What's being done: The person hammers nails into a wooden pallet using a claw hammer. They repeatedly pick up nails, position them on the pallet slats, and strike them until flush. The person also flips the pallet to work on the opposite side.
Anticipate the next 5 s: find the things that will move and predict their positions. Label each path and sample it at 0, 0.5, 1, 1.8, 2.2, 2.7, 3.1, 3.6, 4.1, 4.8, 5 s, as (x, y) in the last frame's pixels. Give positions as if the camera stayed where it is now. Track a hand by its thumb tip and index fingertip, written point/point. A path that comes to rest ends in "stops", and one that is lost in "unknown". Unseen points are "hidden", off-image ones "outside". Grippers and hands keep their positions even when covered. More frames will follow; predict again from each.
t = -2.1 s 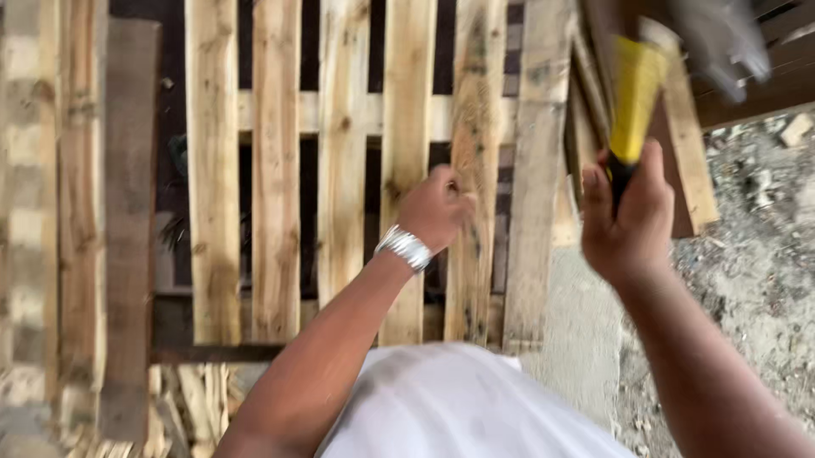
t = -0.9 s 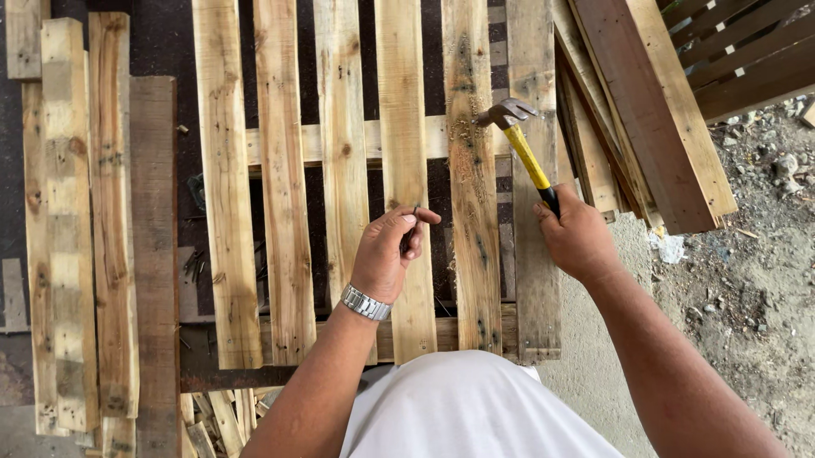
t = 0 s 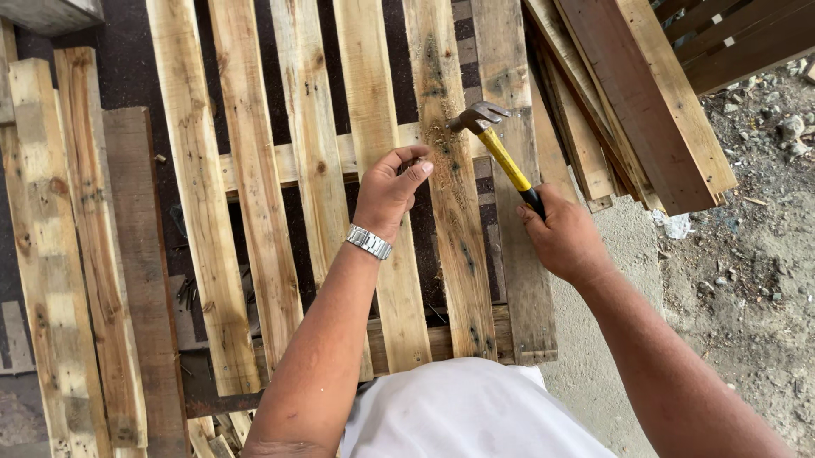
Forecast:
yellow-handled claw hammer: (498, 149) (501, 148) (503, 156) (536, 142) (516, 147) (720, 155) (754, 180) (582, 192) (477, 149) (484, 172) (491, 179)
handful of nails: (410, 164) (444, 145) (436, 147) (444, 149) (383, 228) (390, 252) (386, 249) (383, 319) (385, 351) (342, 292) (363, 222)
left hand: (427, 165)/(427, 159) (442, 146)/(450, 142) (436, 145)/(446, 140) (442, 149)/(446, 143) (384, 208)/(389, 195) (393, 255)/(400, 245) (388, 255)/(395, 239) (381, 301)/(389, 290) (387, 332)/(396, 331) (335, 261)/(344, 258) (357, 211)/(363, 197)
right hand: (521, 209)/(533, 216) (524, 210)/(535, 217) (525, 217)/(531, 206) (545, 217)/(552, 219) (550, 222)/(554, 222) (600, 203)/(587, 204) (605, 213)/(582, 221) (548, 224)/(547, 230) (520, 214)/(531, 228) (523, 227)/(531, 235) (516, 240)/(522, 245)

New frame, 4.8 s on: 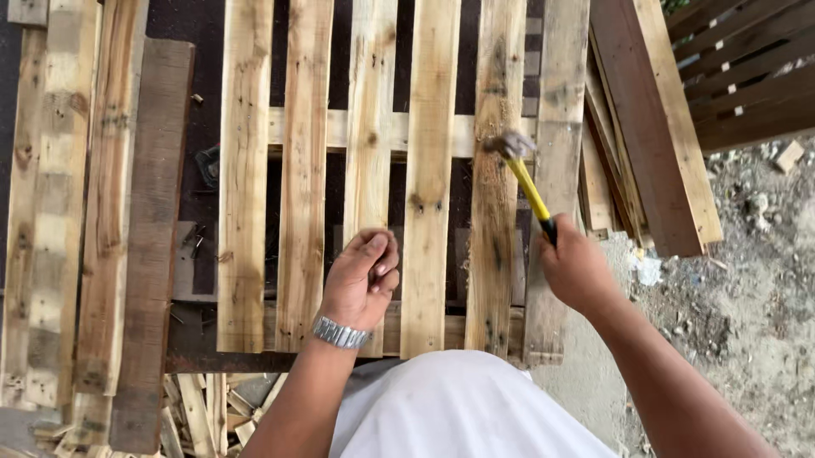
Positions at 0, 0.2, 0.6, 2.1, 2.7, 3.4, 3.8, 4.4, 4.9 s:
yellow-handled claw hammer: (525, 181) (528, 188) (528, 193) hidden (599, 87) (526, 87) (572, 64) (652, 119) (498, 189)
handful of nails: (377, 267) (409, 203) (428, 131) hidden hidden hidden hidden (388, 285) (390, 181)
left hand: (377, 236)/(384, 235) (406, 192)/(413, 179) (431, 138)/(440, 139) (484, 111)/(474, 105) (434, 214)/(419, 210) (430, 210)/(416, 207) (400, 216)/(400, 209) (381, 264)/(391, 254) (388, 163)/(397, 159)
right hand: (553, 237)/(557, 247) (543, 249)/(546, 255) (541, 250)/(546, 256) (500, 200)/(491, 202) (550, 165)/(553, 165) (546, 167)/(547, 176) (568, 160)/(570, 159) (537, 167)/(542, 164) (508, 250)/(509, 255)

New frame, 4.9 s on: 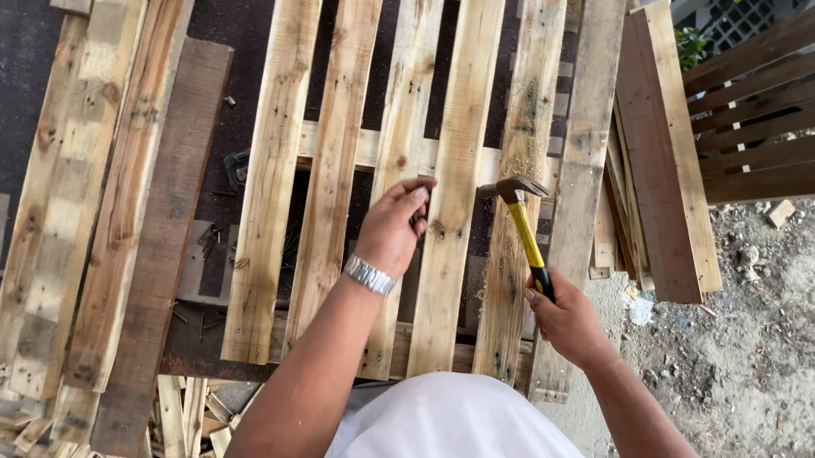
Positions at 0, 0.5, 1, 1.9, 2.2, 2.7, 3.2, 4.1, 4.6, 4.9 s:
yellow-handled claw hammer: (523, 229) (540, 212) (534, 209) (585, 212) (703, 197) (666, 284) (483, 194) (546, 206) (512, 202) (484, 199)
handful of nails: (419, 211) (430, 184) (457, 168) (453, 168) (389, 233) (382, 253) (377, 248) (374, 155) (425, 154) (421, 155)
left hand: (420, 193)/(428, 190) (431, 160)/(439, 164) (460, 165)/(458, 164) (451, 169)/(451, 166) (390, 239)/(402, 234) (384, 258)/(392, 257) (376, 242)/(384, 240) (387, 156)/(390, 153) (422, 155)/(425, 154) (420, 154)/(423, 156)
right hand: (529, 291)/(529, 296) (537, 277)/(537, 282) (539, 271)/(537, 272) (545, 253)/(548, 251) (592, 252)/(589, 243) (562, 261)/(560, 254) (530, 256)/(530, 258) (501, 280)/(510, 284) (482, 280)/(490, 287) (451, 260)/(457, 264)

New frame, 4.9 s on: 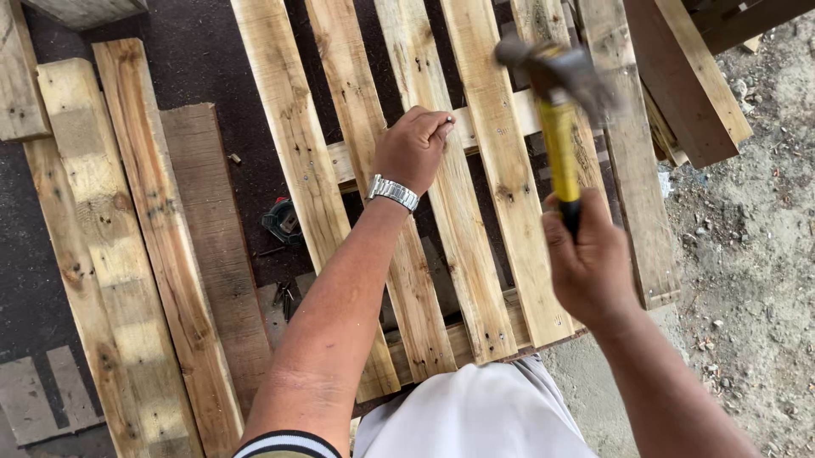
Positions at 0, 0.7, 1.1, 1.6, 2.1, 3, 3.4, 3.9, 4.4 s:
yellow-handled claw hammer: (558, 137) (498, 149) (503, 146) (513, 148) (615, 93) (796, 246) (750, 213) (747, 145) (503, 142)
handful of nails: (450, 122) (447, 130) hidden hidden hidden (364, 211) (384, 146) (426, 135) (426, 136)
left hand: (448, 121)/(450, 122) (447, 131)/(444, 135) (448, 145)/(436, 133) (462, 249)/(423, 237) (433, 237)/(415, 226) (360, 200)/(366, 199) (393, 147)/(393, 143) (432, 136)/(429, 133) (429, 136)/(427, 135)
right hand: (550, 211)/(554, 213) (529, 213)/(536, 215) (545, 209)/(551, 212) (552, 212)/(558, 215) (600, 191)/(590, 191) (631, 204)/(621, 180) (569, 193)/(565, 198) (651, 195)/(663, 189) (537, 217)/(541, 218)

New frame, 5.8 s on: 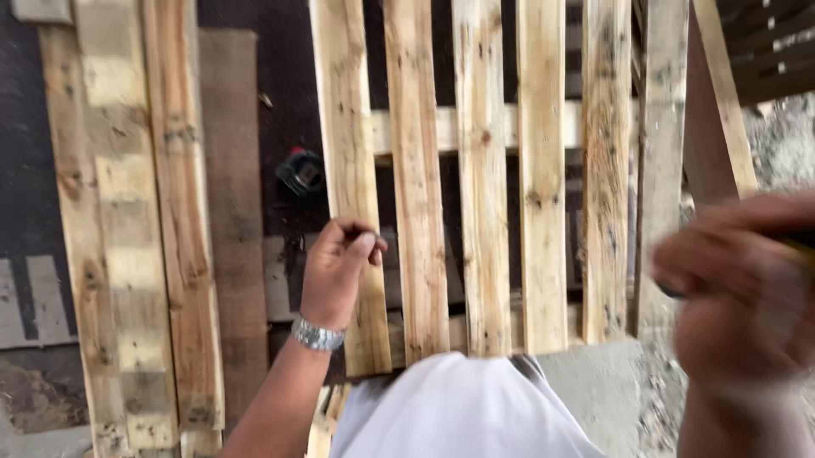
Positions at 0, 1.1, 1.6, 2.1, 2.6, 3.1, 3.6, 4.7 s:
yellow-handled claw hammer: (802, 244) (515, 186) (521, 155) (498, 135) (677, 132) (738, 205) (490, 168) (603, 158)
handful of nails: (373, 244) (391, 127) (429, 112) (431, 113) (329, 238) (402, 311) (378, 299) (417, 134)
left hand: (374, 242)/(375, 237) (404, 131)/(409, 123) (429, 113)/(427, 112) (432, 116)/(430, 114) (332, 252)/(319, 218) (393, 310)/(412, 299) (373, 299)/(399, 292) (419, 136)/(415, 135)
right hand: (663, 242)/(641, 227) (533, 251)/(540, 251) (536, 233)/(538, 237) (519, 211)/(523, 217) (577, 200)/(562, 202) (641, 197)/(599, 201) (519, 194)/(522, 203) (538, 226)/(545, 224)

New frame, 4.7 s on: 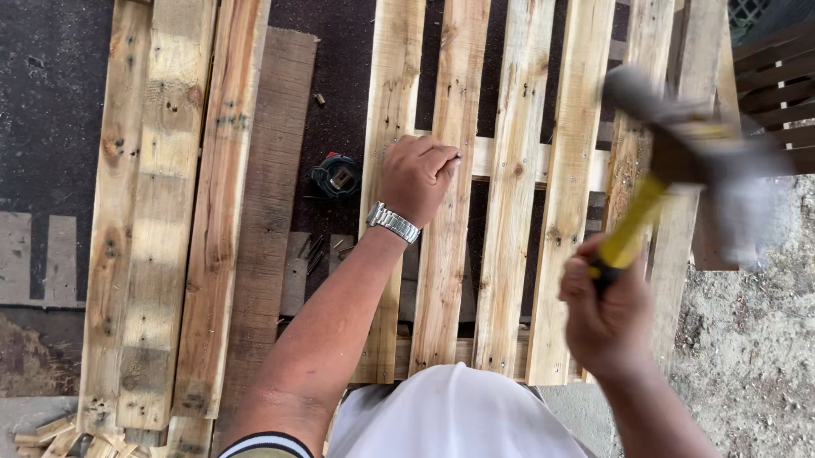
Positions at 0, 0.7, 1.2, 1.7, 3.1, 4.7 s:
yellow-handled claw hammer: (643, 206) (537, 192) (719, 212) (783, 348) (671, 424) (712, 268)
left hand: (458, 159)/(454, 158) (437, 231)/(391, 170) (434, 257)/(386, 194) (434, 256)/(384, 191) (443, 281)/(409, 238) (657, 266)/(630, 225)
right hand: (573, 259)/(579, 258) (557, 264)/(556, 268) (594, 273)/(597, 243) (618, 273)/(594, 274) (637, 443)/(642, 455) (714, 294)/(713, 289)

